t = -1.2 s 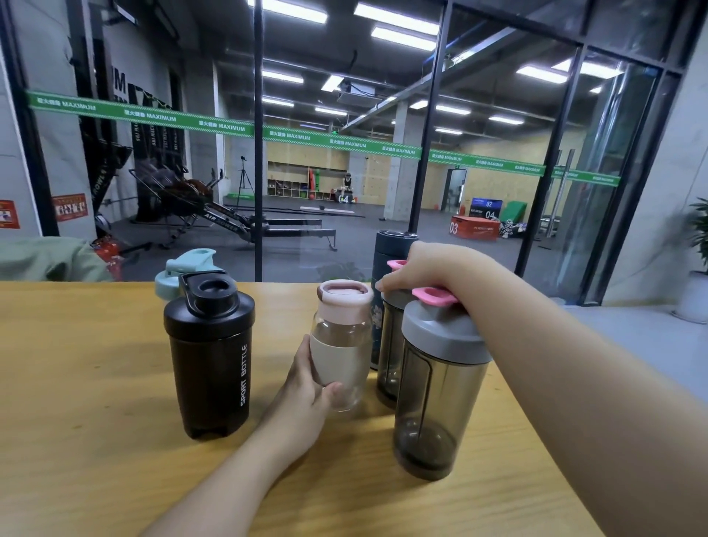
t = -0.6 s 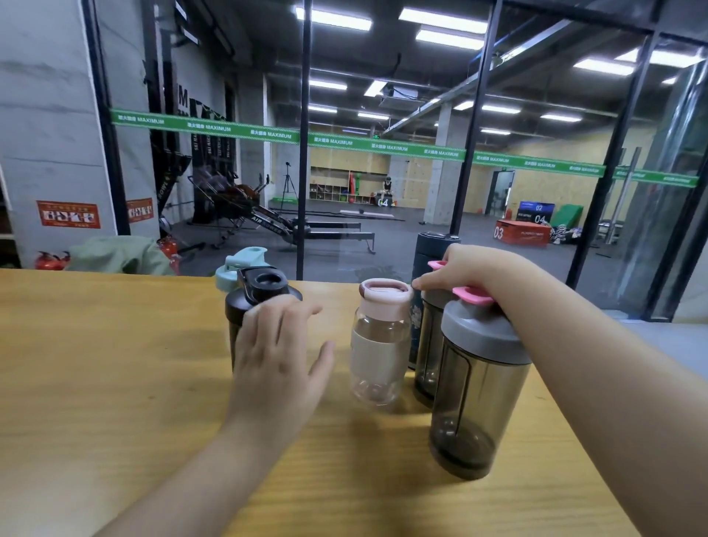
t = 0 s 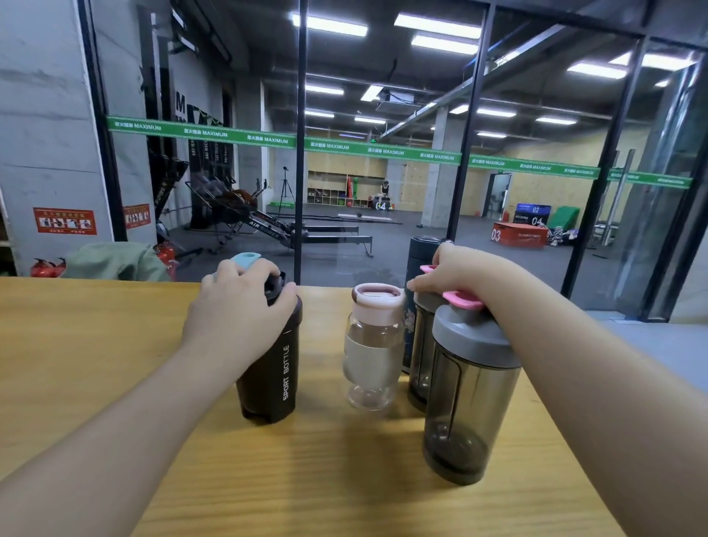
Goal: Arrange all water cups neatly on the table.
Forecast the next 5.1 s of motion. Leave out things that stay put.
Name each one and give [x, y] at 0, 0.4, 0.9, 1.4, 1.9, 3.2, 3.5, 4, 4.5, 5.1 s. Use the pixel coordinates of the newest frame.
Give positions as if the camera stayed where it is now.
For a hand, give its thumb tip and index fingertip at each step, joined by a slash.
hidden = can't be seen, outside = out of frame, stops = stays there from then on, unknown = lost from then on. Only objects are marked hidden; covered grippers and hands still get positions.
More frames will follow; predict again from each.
black sport shaker bottle: [267, 349] [294, 349] [303, 303] [340, 307] [353, 314] stops
frosted shaker bottle with teal lid: [243, 268] [243, 268] [243, 268] [243, 268] [243, 268] [243, 268] [243, 268] [245, 306] [245, 311] [248, 323]
left hand: [288, 280]/[275, 270] [315, 283]/[287, 259] [315, 247]/[300, 232] [352, 255]/[340, 241] [368, 264]/[354, 250] [307, 251]/[306, 232] [272, 287]/[252, 248] [265, 292]/[256, 255] [277, 289]/[274, 264] [289, 334]/[297, 278]
right hand: [409, 284]/[432, 271] [410, 284]/[430, 271] [410, 283]/[433, 273] [413, 286]/[437, 289] [417, 287]/[439, 301] [413, 286]/[436, 291] stops

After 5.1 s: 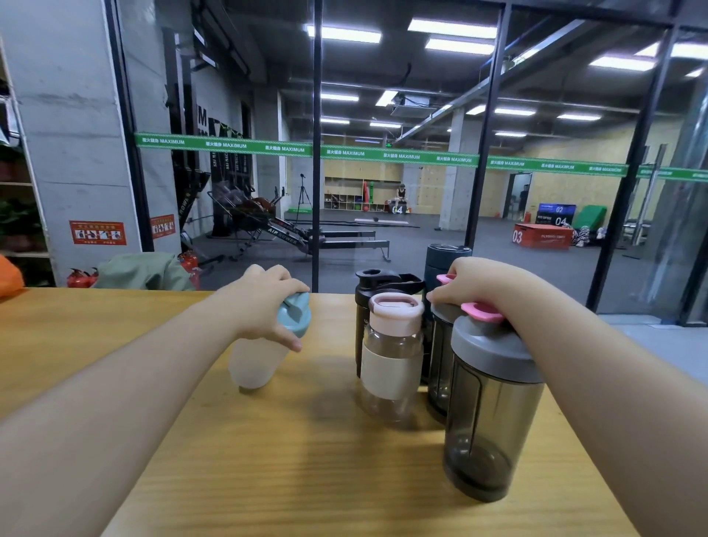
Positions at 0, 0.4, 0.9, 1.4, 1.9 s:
frosted shaker bottle with teal lid: [265, 342] [283, 350] [372, 409] [402, 414] [406, 425]
left hand: [307, 344]/[314, 288] [324, 335]/[319, 277] [404, 373]/[390, 306] [455, 377]/[428, 295] [463, 376]/[427, 301]
right hand: [431, 296]/[451, 300] [431, 297]/[453, 302] [434, 296]/[460, 301] [425, 283]/[449, 295] [429, 242]/[429, 246]

